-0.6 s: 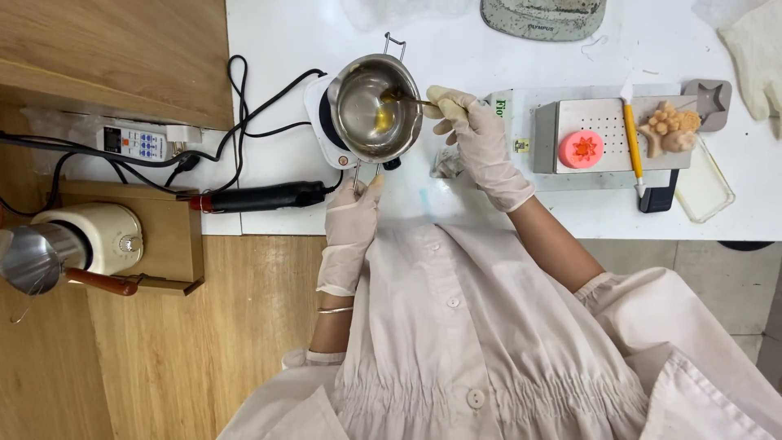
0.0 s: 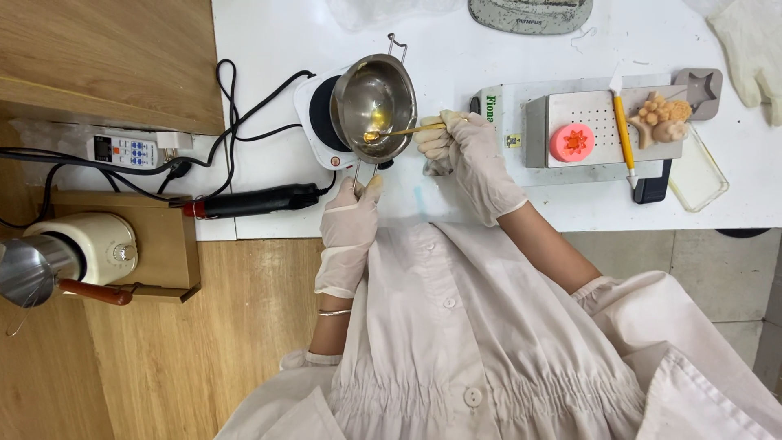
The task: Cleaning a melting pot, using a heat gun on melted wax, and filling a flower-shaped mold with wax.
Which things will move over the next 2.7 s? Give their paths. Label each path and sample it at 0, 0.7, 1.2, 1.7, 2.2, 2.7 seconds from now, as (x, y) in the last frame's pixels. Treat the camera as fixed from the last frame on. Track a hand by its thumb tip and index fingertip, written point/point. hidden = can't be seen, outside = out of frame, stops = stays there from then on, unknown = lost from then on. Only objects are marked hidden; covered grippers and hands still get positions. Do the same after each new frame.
stainless steel melting pot: (374, 108) (346, 106) (349, 102) (345, 101) (358, 103) (381, 109)
long gold spoon: (409, 130) (617, 136) (640, 154) (650, 156) (508, 111) (425, 113)
left hand: (378, 180)/(362, 201) (360, 172)/(356, 194) (364, 168)/(361, 191) (360, 166)/(358, 190) (370, 173)/(361, 194) (378, 180)/(362, 190)
right hand: (446, 107)/(430, 122) (706, 138)/(662, 136) (716, 155)/(678, 154) (710, 168)/(682, 164) (560, 127)/(534, 109) (459, 102)/(443, 103)

